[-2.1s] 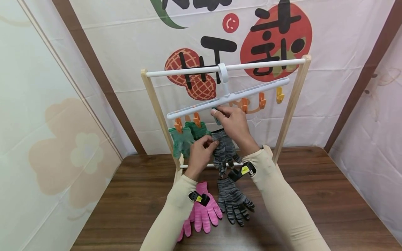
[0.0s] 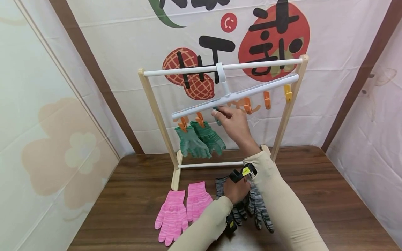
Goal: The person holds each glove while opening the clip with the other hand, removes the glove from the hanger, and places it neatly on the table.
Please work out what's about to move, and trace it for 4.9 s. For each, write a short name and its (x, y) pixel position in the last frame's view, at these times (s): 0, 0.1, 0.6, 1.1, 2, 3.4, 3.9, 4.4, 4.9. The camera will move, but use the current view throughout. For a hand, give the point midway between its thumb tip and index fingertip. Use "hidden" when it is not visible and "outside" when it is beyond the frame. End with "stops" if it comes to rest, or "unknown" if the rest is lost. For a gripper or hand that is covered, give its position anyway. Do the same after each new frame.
left hand: (239, 185) (238, 184) (208, 152) (195, 135) (189, 134) (191, 136) (190, 138) stops
right hand: (206, 110) (206, 110) (205, 110) (204, 111) (205, 111) (206, 113) (207, 119) (210, 125) (201, 122)

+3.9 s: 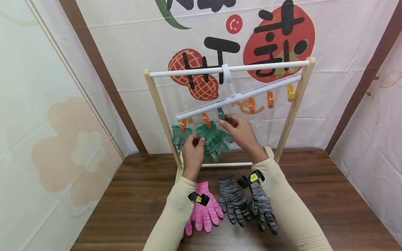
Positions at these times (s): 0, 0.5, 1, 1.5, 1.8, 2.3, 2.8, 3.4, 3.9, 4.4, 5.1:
green knit glove: (213, 141) (213, 143) (211, 143) (210, 145) (210, 146) (212, 148) (211, 150) (210, 164) (214, 188) (214, 228) (200, 242)
left hand: (195, 138) (194, 139) (194, 139) (194, 140) (193, 140) (195, 143) (193, 147) (195, 160) (197, 179) (197, 215) (182, 234)
right hand: (212, 119) (215, 125) (206, 123) (196, 117) (194, 118) (196, 118) (195, 118) (198, 119) stops

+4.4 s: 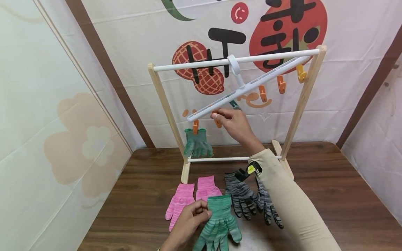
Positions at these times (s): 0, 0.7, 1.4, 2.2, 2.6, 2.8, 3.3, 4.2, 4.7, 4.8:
green knit glove: (220, 223) (206, 237) (201, 238) stops
green glove with coated palm: (198, 143) (198, 143) (198, 143) (198, 143) (198, 143) (198, 143) (194, 149) (196, 151) stops
left hand: (203, 211) (188, 228) (182, 233) (177, 190) (170, 158) (172, 149) (177, 140) (178, 143) stops
right hand: (204, 114) (205, 114) (205, 114) (204, 116) (203, 117) (203, 117) (202, 118) (207, 125) (205, 134) (204, 135)

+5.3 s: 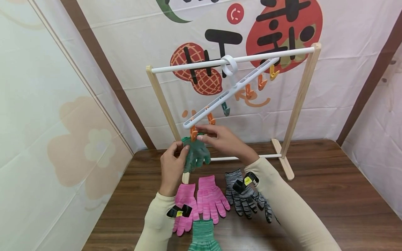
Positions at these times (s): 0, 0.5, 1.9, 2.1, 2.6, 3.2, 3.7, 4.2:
green glove with coated palm: (197, 153) (198, 155) (224, 201) (233, 213) (249, 233) (243, 234) stops
white clip hanger: (235, 89) (235, 88) (242, 90) (243, 89) (244, 89) (245, 88) (243, 89) (240, 90)
left hand: (180, 145) (181, 147) (208, 189) (217, 200) (232, 220) (226, 219) (226, 224) (224, 223)

